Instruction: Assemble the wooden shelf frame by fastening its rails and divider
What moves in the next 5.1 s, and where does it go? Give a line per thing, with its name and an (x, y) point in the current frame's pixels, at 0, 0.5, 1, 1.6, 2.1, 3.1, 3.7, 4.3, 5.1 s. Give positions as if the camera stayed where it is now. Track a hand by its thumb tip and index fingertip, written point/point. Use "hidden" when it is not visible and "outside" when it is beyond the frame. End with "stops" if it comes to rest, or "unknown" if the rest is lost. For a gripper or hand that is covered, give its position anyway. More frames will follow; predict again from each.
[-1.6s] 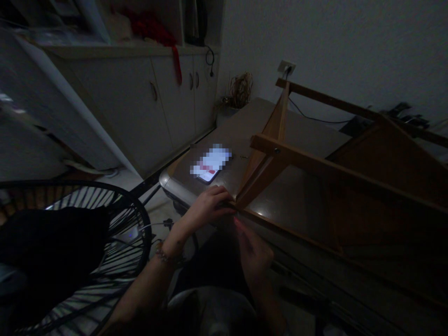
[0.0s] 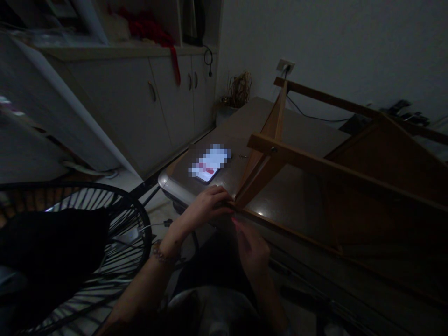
left hand: (233, 211)/(232, 204) (232, 210)/(233, 204) (232, 210)/(232, 205) (230, 209)/(233, 205) (231, 209)/(233, 204) (229, 209)/(235, 198) (240, 232)/(227, 246) (229, 224)/(226, 237) (225, 226)/(223, 236)
right hand: (241, 233)/(233, 222) (240, 230)/(230, 221) (240, 229)/(231, 221) (238, 230)/(229, 221) (240, 230)/(231, 221) (237, 228)/(231, 218) (235, 233)/(233, 220) (231, 229)/(230, 218) (231, 227)/(225, 217)

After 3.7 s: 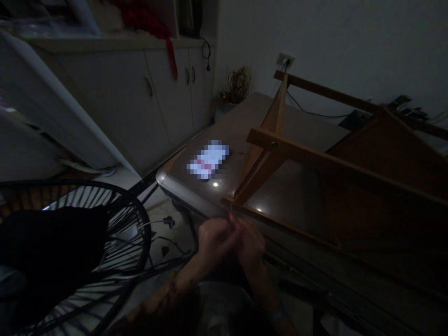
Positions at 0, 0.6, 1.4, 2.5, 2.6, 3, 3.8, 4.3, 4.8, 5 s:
left hand: (239, 229)/(226, 243) (228, 221)/(225, 234) (224, 223)/(222, 232) (222, 231)/(230, 227) (222, 230)/(230, 228) (231, 227)/(228, 224) (219, 225)/(223, 222) (226, 220)/(222, 225) (230, 218)/(228, 237) (227, 218)/(228, 232)
right hand: (234, 229)/(231, 216) (230, 226)/(228, 215) (230, 224)/(224, 214) (230, 222)/(225, 215) (230, 221)/(224, 215) (231, 219)/(224, 212) (230, 219)/(223, 211) (230, 216)/(224, 211) (230, 215)/(226, 214) (230, 214)/(228, 216)

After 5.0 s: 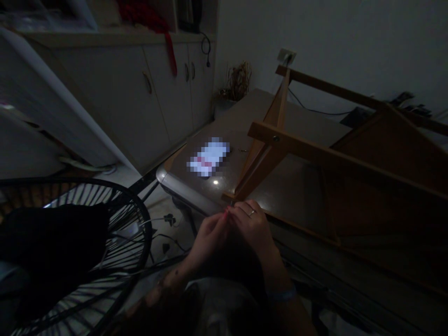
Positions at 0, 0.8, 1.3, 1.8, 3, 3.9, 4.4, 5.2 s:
left hand: (228, 214)/(228, 229) (228, 218)/(225, 229) (224, 213)/(227, 232) (228, 216)/(226, 225) (231, 220)/(227, 223) (226, 219)/(220, 222) (222, 222)/(233, 218) (226, 221)/(236, 212)
right hand: (231, 211)/(229, 213) (231, 212)/(227, 209) (229, 210)/(231, 213) (231, 215)/(225, 208) (230, 209)/(229, 213) (230, 212)/(226, 211) (237, 215)/(228, 202) (233, 223)/(228, 227)

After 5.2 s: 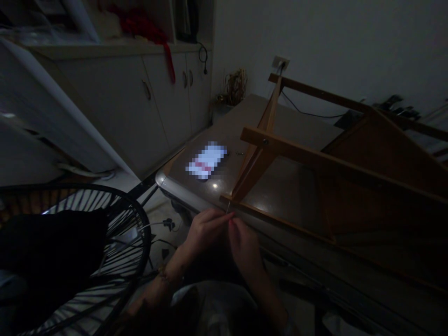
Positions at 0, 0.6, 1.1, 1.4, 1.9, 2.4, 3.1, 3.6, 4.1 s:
left hand: (224, 223)/(234, 213) (224, 222)/(223, 217) (221, 221)/(224, 221) (219, 223)/(220, 225) (216, 222)/(219, 221) (216, 222)/(218, 222) (213, 216)/(213, 225) (211, 213)/(212, 224) (211, 210)/(216, 217)
right hand: (231, 224)/(226, 228) (230, 223)/(226, 222) (230, 221)/(222, 227) (225, 215)/(219, 225) (222, 214)/(219, 227) (223, 214)/(217, 225) (226, 214)/(217, 228) stops

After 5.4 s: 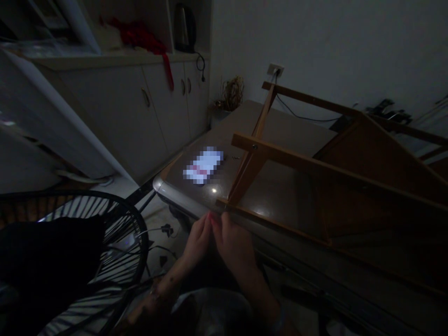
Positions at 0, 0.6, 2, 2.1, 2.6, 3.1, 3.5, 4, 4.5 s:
metal hex key: (224, 211) (225, 211) (222, 213) (223, 212) (249, 221) (280, 230) (273, 222) stops
wooden shelf frame: (332, 178) (332, 178) (332, 178) (332, 178) (332, 178) (349, 181) (347, 184) (370, 190) (373, 191)
left hand: (212, 217)/(217, 223) (199, 221)/(216, 230) (218, 216)/(221, 230) (219, 217)/(223, 225) (217, 206)/(217, 200) (227, 206)/(225, 202) (223, 198)/(223, 189) (234, 141)/(246, 123) (252, 141)/(257, 145)
right hand: (213, 221)/(220, 225) (216, 220)/(221, 227) (223, 224)/(220, 225) (224, 224)/(220, 225) (244, 232)/(236, 215) (295, 226)/(284, 218) (288, 224)/(277, 217) (283, 227)/(274, 220) (283, 226)/(275, 220)

